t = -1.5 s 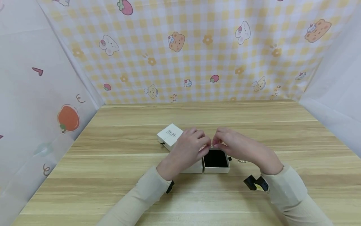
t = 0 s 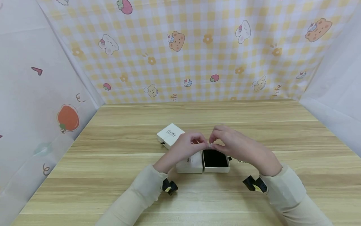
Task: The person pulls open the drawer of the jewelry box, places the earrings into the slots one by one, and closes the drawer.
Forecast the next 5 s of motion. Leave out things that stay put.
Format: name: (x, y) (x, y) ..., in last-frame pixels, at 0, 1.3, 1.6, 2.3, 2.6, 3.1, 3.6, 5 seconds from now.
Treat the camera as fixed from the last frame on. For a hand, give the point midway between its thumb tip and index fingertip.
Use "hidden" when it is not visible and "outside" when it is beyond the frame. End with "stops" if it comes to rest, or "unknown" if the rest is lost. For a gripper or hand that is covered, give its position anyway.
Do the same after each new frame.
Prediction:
small gold pearl earring: (210, 146) (210, 145) (213, 145) (214, 147) (212, 149) (210, 153) stops
left hand: (206, 147) (205, 146) (206, 147) (208, 156) stops
right hand: (210, 147) (212, 146) (214, 146) (214, 148) (212, 151) (210, 155) stops

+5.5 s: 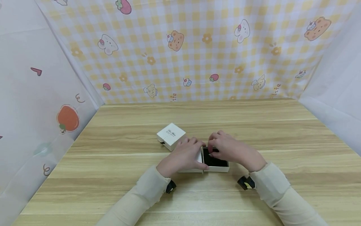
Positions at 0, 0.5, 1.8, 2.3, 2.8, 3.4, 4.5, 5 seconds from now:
small gold pearl earring: (242, 160) (242, 160) (242, 160) (242, 160) (242, 160) hidden hidden (232, 146)
right hand: (210, 156) (209, 156) (217, 149) (227, 150) (242, 158) (245, 157) (245, 154) (232, 147)

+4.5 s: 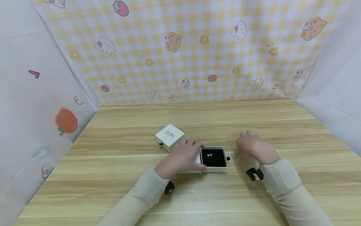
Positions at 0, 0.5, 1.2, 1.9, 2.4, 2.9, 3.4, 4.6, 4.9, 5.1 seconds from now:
small gold pearl earring: hidden (230, 146) (214, 143) (210, 145) (209, 146) (209, 146) (209, 145) stops
left hand: (205, 158) (205, 157) (207, 145) (206, 147) (205, 146) (205, 146) (204, 144) stops
right hand: (243, 155) (230, 148) (215, 145) (211, 148) (211, 148) (211, 149) (211, 146) (207, 144) stops

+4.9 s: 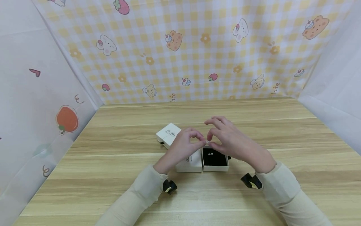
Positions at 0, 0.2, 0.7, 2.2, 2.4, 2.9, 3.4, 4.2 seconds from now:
small gold pearl earring: (208, 143) (208, 143) (211, 147) (210, 157) stops
left hand: (203, 143) (203, 143) (204, 148) (204, 158) (204, 158) unknown
right hand: (209, 143) (209, 143) (211, 148) (211, 158) stops

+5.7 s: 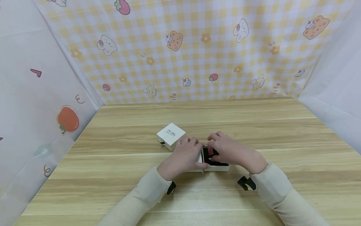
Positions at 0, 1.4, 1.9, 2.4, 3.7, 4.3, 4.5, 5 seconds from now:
left hand: (205, 158) (192, 158) stops
right hand: (210, 158) (217, 157) (218, 159) (218, 159) (215, 158) (215, 158) (214, 159) (212, 157)

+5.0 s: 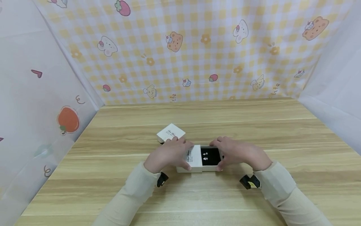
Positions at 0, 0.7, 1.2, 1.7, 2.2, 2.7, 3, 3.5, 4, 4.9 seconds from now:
right hand: (211, 158) (209, 158) (208, 158) (207, 159) (205, 158) (202, 159) (200, 159) (200, 158) (199, 159) (209, 155)

